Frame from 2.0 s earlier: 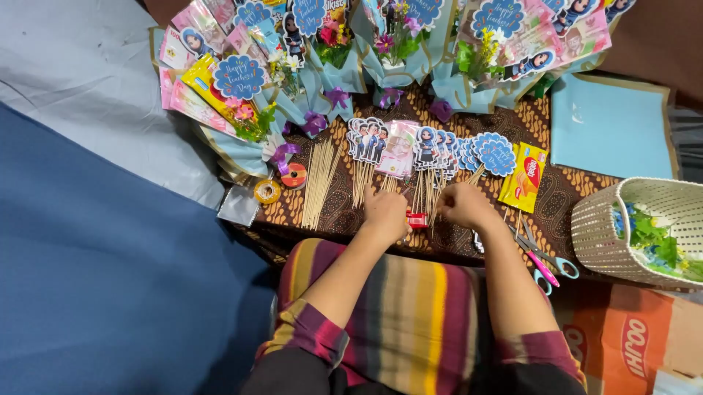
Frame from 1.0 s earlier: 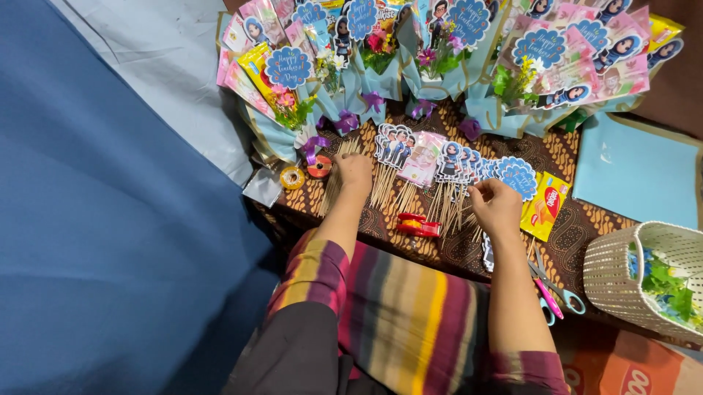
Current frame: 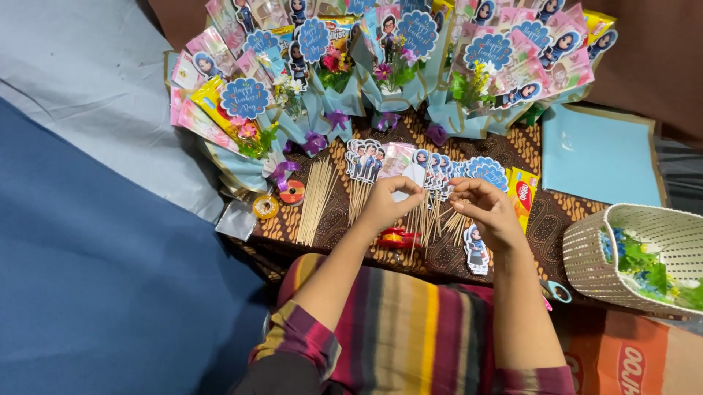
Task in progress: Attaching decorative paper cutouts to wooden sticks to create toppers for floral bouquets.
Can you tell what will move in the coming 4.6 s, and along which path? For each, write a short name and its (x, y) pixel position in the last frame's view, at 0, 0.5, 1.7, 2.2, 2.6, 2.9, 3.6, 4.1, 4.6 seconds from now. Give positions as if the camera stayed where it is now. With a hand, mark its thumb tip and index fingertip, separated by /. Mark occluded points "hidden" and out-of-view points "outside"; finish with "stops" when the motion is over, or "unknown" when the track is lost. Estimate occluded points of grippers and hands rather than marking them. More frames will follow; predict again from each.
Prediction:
paper cutout of a woman in hijab: (410, 180) (440, 204) (384, 156) (379, 157) (404, 168) (441, 198) (454, 198) stops
wooden stick: (404, 206) (424, 244) (422, 171) (417, 177) (413, 207) (429, 239) (438, 232) stops
left hand: (423, 199)/(422, 196) (444, 223)/(445, 220) (378, 157)/(373, 137) (381, 155)/(373, 142) (414, 166)/(409, 152) (450, 206)/(453, 193) (450, 218)/(449, 206) (448, 217)/(454, 205) (449, 215)/(455, 203)
right hand: (453, 207)/(458, 189) (464, 191)/(482, 174) (463, 191)/(477, 184) (450, 192)/(465, 186) (459, 180)/(486, 163) (445, 190)/(477, 158) (457, 184)/(499, 155) (459, 184)/(502, 155) (463, 186)/(501, 154)

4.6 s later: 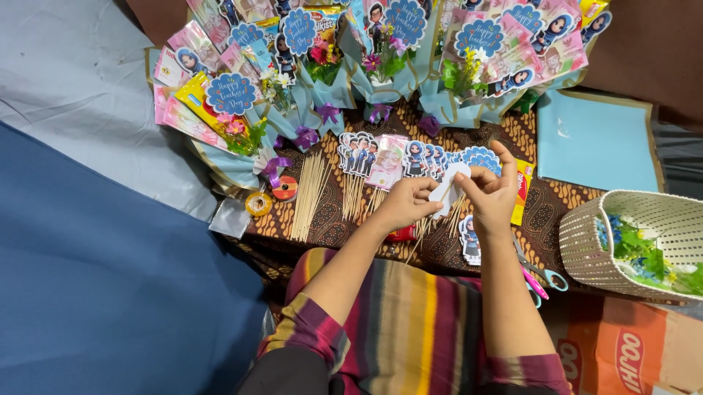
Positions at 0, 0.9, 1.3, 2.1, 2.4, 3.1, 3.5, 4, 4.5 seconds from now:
right hand: (454, 177)/(492, 143) (452, 175)/(493, 143) (454, 175)/(496, 143) (463, 182)/(465, 175) (458, 186)/(464, 181) (457, 188)/(461, 183) (456, 181)/(460, 182) (456, 178)/(463, 181) (459, 177)/(477, 163)

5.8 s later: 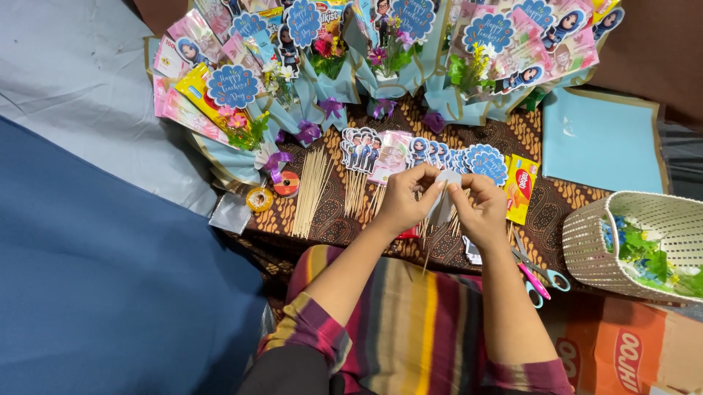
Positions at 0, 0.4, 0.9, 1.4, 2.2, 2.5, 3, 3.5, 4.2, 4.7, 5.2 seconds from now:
paper cutout of a woman in hijab: (444, 194) (437, 189) (439, 187) (442, 190) (431, 196) (456, 185) (434, 190) (419, 196) (402, 202) stops
wooden stick: (435, 228) (426, 226) (430, 224) (433, 232) (424, 234) (440, 220) (415, 225) hidden hidden hidden hidden
left hand: (444, 183)/(444, 181) (435, 175)/(437, 174) (434, 174)/(436, 177) (442, 180)/(440, 189) (431, 179)/(432, 192) (442, 202)/(438, 201) (424, 204)/(427, 182) (390, 211)/(382, 204) (390, 236)/(388, 220) stops
right hand: (453, 186)/(451, 188) (443, 181)/(442, 186) (441, 182)/(440, 185) (454, 178)/(449, 187) (438, 178)/(437, 188) (475, 166)/(465, 174) (448, 171)/(444, 179) (429, 224)/(425, 215) (412, 234)/(410, 233) (411, 234)/(409, 233) (421, 232)/(420, 231)

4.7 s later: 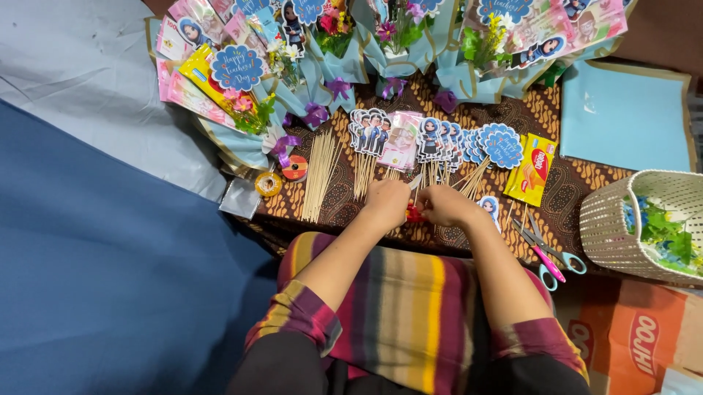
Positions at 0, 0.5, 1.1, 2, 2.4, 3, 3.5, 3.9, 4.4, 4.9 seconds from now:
paper cutout of a woman in hijab: (414, 182) (415, 182) (415, 182) (425, 138) (456, 151) (456, 151) (456, 150) (453, 148) stops
wooden stick: hidden hidden hidden (404, 162) (431, 174) (431, 174) (430, 177) (429, 184) (428, 183) (427, 174)
left hand: (399, 216)/(398, 200) (398, 213)/(398, 201) (398, 212)/(399, 203) (409, 160)/(408, 139) (436, 172)/(444, 158) (438, 172)/(447, 158) (438, 172)/(447, 158) (438, 172)/(445, 159) (438, 167)/(442, 155) (438, 149)/(442, 155)
right hand: (423, 214)/(422, 214) (434, 212)/(432, 212) (436, 214)/(437, 213) (459, 173)/(459, 168) (455, 163)/(454, 161) (455, 162)/(456, 160) (455, 159)/(455, 158) (452, 158)/(456, 161) (449, 153)/(453, 157) (439, 150)/(468, 138)

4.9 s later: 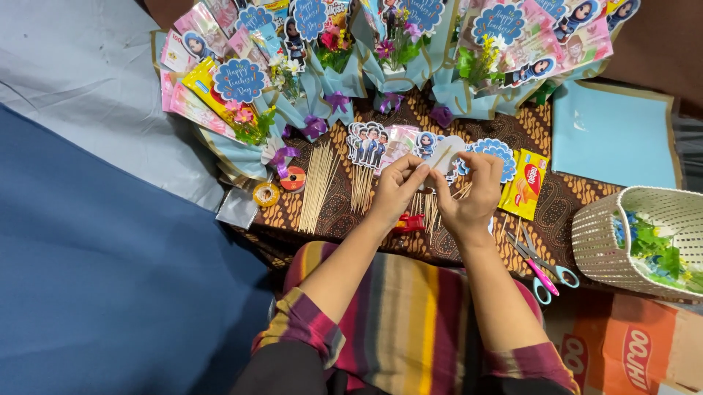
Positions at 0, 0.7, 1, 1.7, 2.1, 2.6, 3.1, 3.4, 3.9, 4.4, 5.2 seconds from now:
paper cutout of a woman in hijab: (442, 160) (432, 163) (443, 169) (445, 167) (441, 160) (445, 161) (444, 162) (445, 162) (410, 146) (390, 143) (366, 142)
wooden stick: (421, 189) (428, 199) (434, 205) (435, 208) (429, 200) (436, 202) (436, 200) (433, 200) (414, 182) (399, 176) (362, 179)
left hand: (432, 165)/(435, 170) (428, 175)/(428, 184) (437, 177)/(436, 188) (435, 177)/(432, 191) (428, 169)/(429, 183) (436, 174)/(434, 186) (433, 171)/(434, 186) (434, 172)/(435, 186) (404, 153)/(409, 171) (386, 145)/(390, 159) (353, 140)/(347, 128)
right hand: (433, 166)/(460, 155) (436, 173)/(436, 155) (451, 179)/(449, 163) (453, 175)/(445, 186) (440, 175)/(438, 173) (449, 176)/(445, 177) (448, 175)/(444, 180) (450, 175)/(447, 182) (413, 186)/(418, 187) (405, 206)/(405, 204) (448, 202)/(449, 201)

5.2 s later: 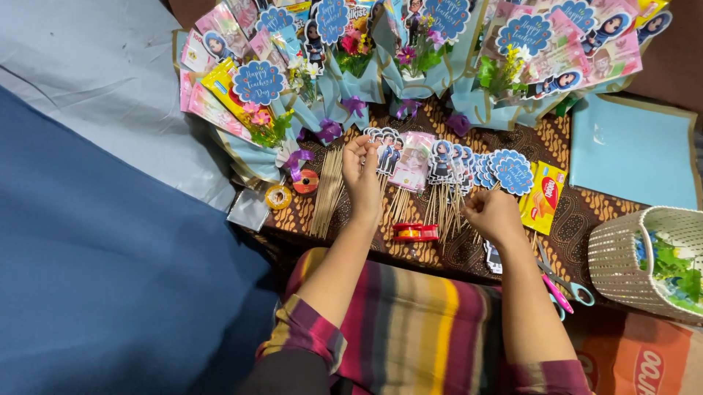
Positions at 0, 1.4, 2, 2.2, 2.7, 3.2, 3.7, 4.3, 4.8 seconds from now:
paper cutout of a woman in hijab: (387, 154) (387, 149) (444, 164) stops
wooden stick: (381, 191) hidden (436, 204) stops
paper cutout of a woman in hijab: (493, 255) (493, 255) (493, 255) (493, 255) (500, 249) (505, 244) (477, 210) (429, 198) (421, 208)
left hand: (373, 150)/(367, 138) (398, 155)/(399, 147) (429, 185)/(429, 170) (434, 186)/(434, 176) (447, 190)/(446, 179) (454, 196)/(453, 189) (471, 233)/(471, 201) (412, 218)/(419, 222) (410, 245)/(409, 226)
right hand: (464, 215)/(465, 214) (465, 205)/(472, 211) (498, 210)/(497, 202) (521, 229)/(525, 220) (488, 242)/(507, 235) (506, 230)/(512, 230) (471, 198)/(475, 201) (445, 247)/(436, 231) (437, 244)/(429, 236)

